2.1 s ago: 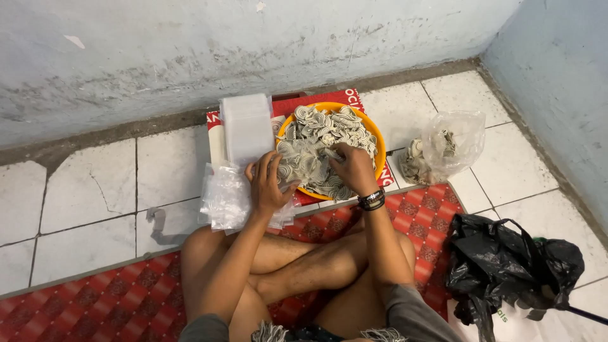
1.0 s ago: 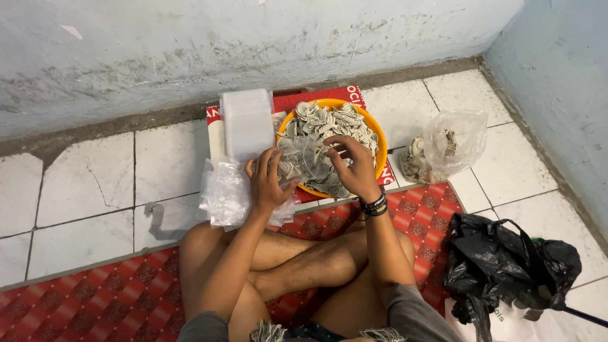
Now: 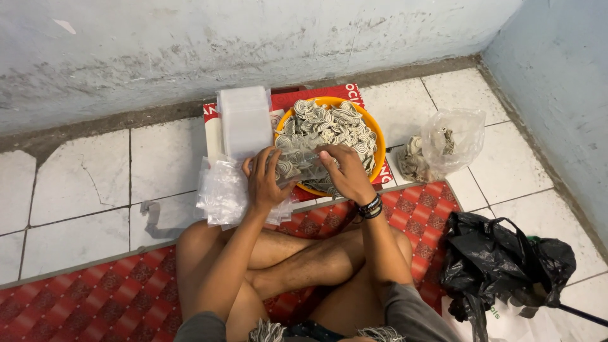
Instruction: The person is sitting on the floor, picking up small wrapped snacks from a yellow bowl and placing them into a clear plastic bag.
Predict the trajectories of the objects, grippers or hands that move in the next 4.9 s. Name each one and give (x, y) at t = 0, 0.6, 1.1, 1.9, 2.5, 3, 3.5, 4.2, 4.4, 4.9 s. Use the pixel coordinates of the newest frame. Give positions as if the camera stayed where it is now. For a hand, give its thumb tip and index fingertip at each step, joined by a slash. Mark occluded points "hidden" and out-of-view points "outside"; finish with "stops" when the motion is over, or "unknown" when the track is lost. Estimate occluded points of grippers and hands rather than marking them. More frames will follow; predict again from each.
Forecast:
striped spiral snack: hidden hidden hidden hidden hidden hidden (328, 159) (334, 137) (324, 144) (310, 152)
right hand: (324, 153)/(314, 153) (317, 155)/(314, 160) (320, 155)/(316, 155) (334, 137)/(330, 134) (309, 184)/(320, 169) (313, 179)/(316, 162) (324, 167)/(323, 154) (341, 141)/(343, 127) (333, 146)/(331, 136) (319, 154)/(317, 151)

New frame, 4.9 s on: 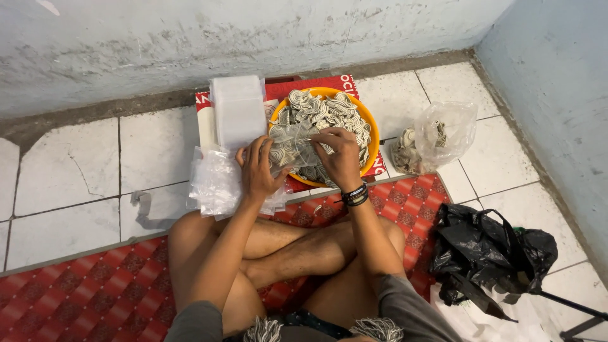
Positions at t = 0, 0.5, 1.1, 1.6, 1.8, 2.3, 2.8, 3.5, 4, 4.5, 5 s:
striped spiral snack: (306, 142) (299, 152) hidden hidden hidden hidden hidden hidden hidden hidden hidden
right hand: (314, 143)/(312, 140) (310, 155)/(310, 152) (314, 151)/(303, 158) (311, 156)/(306, 147) (304, 161)/(307, 138) (299, 164)/(297, 152) (293, 157)/(295, 147) (291, 165)/(301, 152) (299, 163)/(296, 154) (310, 153)/(305, 148) (341, 128)/(341, 124)

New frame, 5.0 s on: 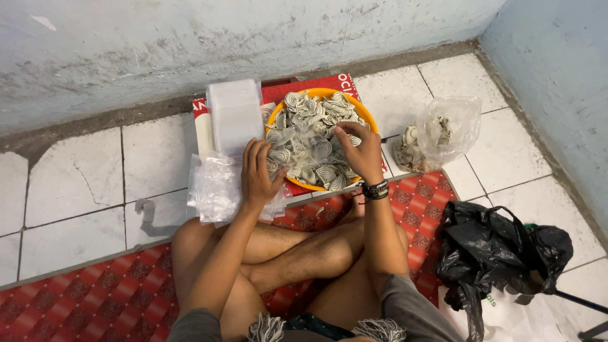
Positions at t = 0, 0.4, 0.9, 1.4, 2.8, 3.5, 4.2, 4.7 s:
right hand: (336, 130)/(336, 126) (329, 153)/(328, 137) (325, 145)/(327, 127) (321, 150)/(319, 137) (323, 138)/(322, 131) (333, 137)/(328, 113) (328, 137)/(324, 119) (334, 133)/(330, 120)

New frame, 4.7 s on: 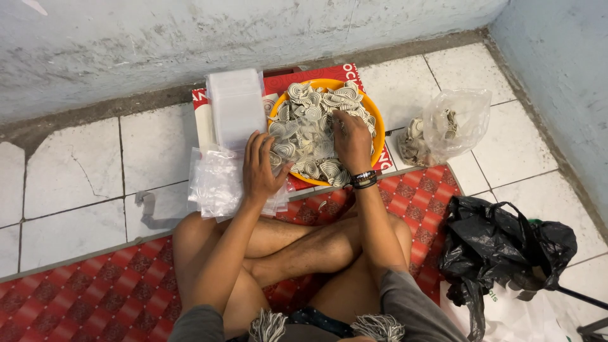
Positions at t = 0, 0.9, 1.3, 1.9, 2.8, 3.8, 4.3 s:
striped spiral snack: hidden hidden hidden (332, 122) (337, 115) (324, 132) (316, 131)
right hand: (338, 126)/(334, 112) (335, 127)/(333, 111) (335, 124)/(332, 115) (329, 136)/(327, 118) (338, 121)/(339, 106) (328, 133)/(334, 117) (325, 132)/(328, 119)

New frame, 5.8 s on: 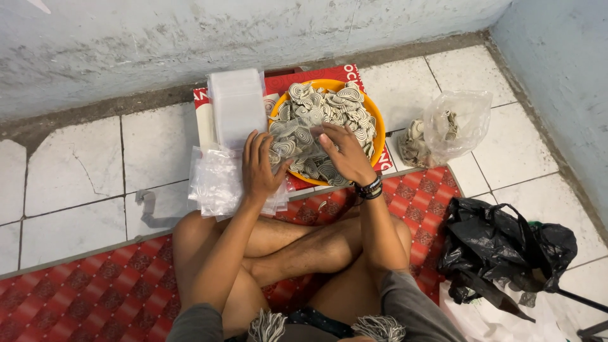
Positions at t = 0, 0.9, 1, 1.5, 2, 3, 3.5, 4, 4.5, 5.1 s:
striped spiral snack: hidden hidden hidden hidden (341, 144) (327, 129) (312, 141) (308, 141) (306, 143) (302, 146)
right hand: (321, 133)/(311, 133) (341, 150)/(353, 141) (337, 170)/(351, 145) (328, 172)/(337, 152) (335, 151)/(336, 142) (337, 132)/(338, 124) (331, 130)/(327, 128) (329, 132)/(321, 132) (327, 136)/(319, 135) (312, 153)/(316, 142)

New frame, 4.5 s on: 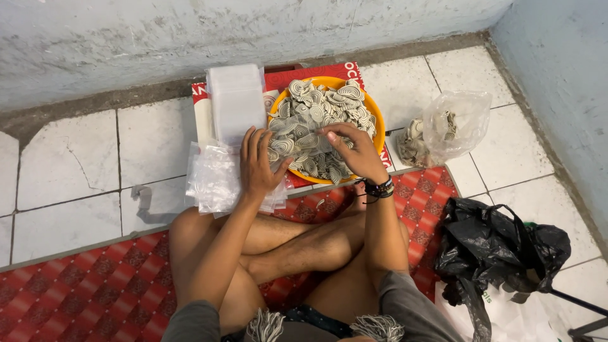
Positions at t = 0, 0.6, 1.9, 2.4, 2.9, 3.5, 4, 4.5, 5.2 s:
striped spiral snack: (307, 141) (302, 143) (297, 145) (297, 147) (297, 148) (298, 146) stops
right hand: (328, 134)/(320, 132) (313, 151)/(317, 139) (311, 158)/(309, 140) (312, 159)/(310, 142) (316, 162)/(313, 148) (317, 156)/(311, 143) (311, 155)/(307, 147) (314, 147)/(309, 145) (326, 132)/(326, 127)

